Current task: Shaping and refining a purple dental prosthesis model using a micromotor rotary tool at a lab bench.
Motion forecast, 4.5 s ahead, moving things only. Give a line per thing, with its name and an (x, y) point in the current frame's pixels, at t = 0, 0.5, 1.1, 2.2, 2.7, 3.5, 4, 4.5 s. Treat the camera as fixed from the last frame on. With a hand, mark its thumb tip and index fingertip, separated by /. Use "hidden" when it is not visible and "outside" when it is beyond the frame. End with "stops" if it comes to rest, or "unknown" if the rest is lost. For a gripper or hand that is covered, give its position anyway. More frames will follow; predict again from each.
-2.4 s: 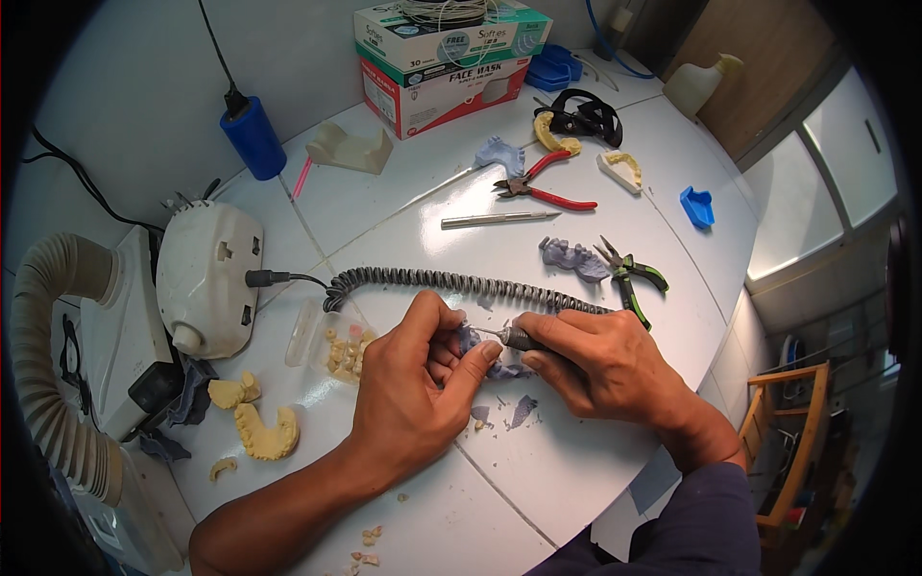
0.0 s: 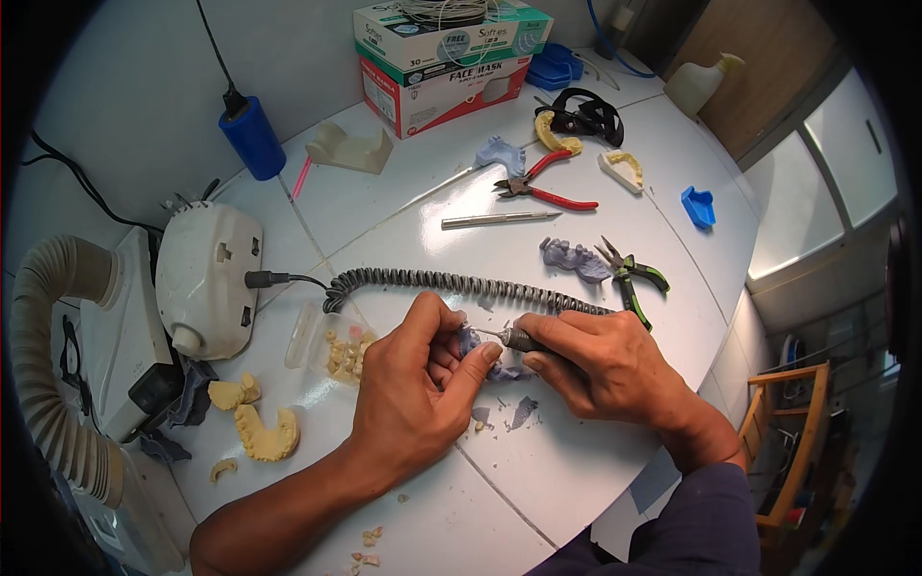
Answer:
dark micromotor handpiece with coiled cord: hidden (563, 316) (613, 268) (622, 260) (619, 262) (610, 265) stops
left hand: (493, 348)/(461, 337) (475, 344)/(463, 306) (482, 345)/(471, 303) (491, 349)/(491, 312) (503, 364)/(500, 333) (457, 313)/(502, 304) (462, 312)/(504, 313) (460, 312)/(503, 312)

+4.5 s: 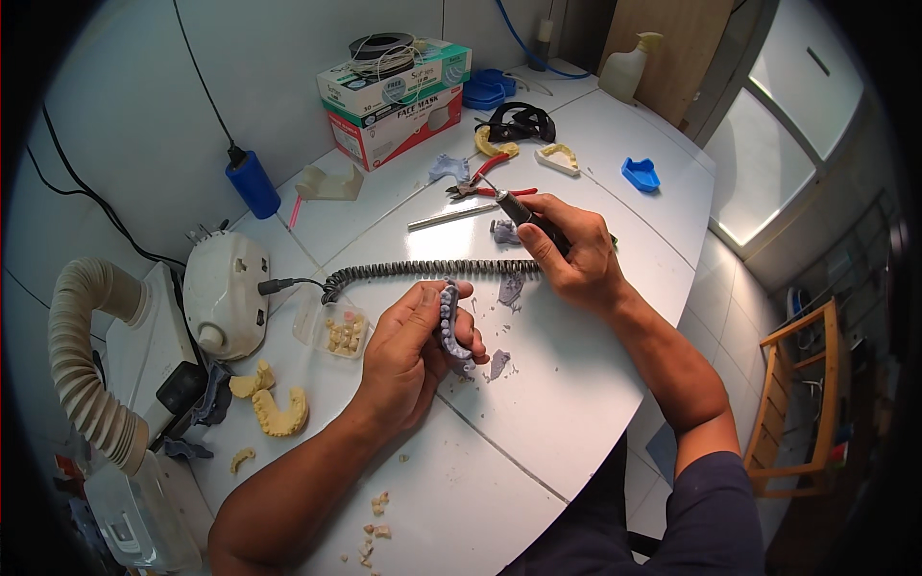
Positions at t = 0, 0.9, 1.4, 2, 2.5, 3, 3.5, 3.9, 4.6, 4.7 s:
dark micromotor handpiece with coiled cord: (534, 222) (474, 301) (527, 300) stops
purple dental arch model: (448, 323) (447, 308) (455, 307) (481, 343) (477, 357) (435, 360) stops
purple dental model with uneven teeth: (504, 232) (504, 232) (504, 232) (518, 232) (523, 220) (567, 378) (549, 401) stops
left hand: (427, 286)/(466, 287) (435, 296)/(439, 279) (457, 308)/(440, 287) (496, 344)/(501, 310) (488, 344)/(478, 332) (532, 387)/(527, 342) (535, 409)/(526, 346) (537, 412)/(524, 345) (531, 401)/(526, 342) (530, 396)/(525, 341)
right hand: (515, 231)/(512, 200) (488, 322)/(495, 297) (506, 270)/(522, 259) (531, 243)/(538, 226) (541, 228)/(545, 204) (574, 356)/(570, 327) (563, 367)/(541, 341) (554, 368)/(539, 341) stops

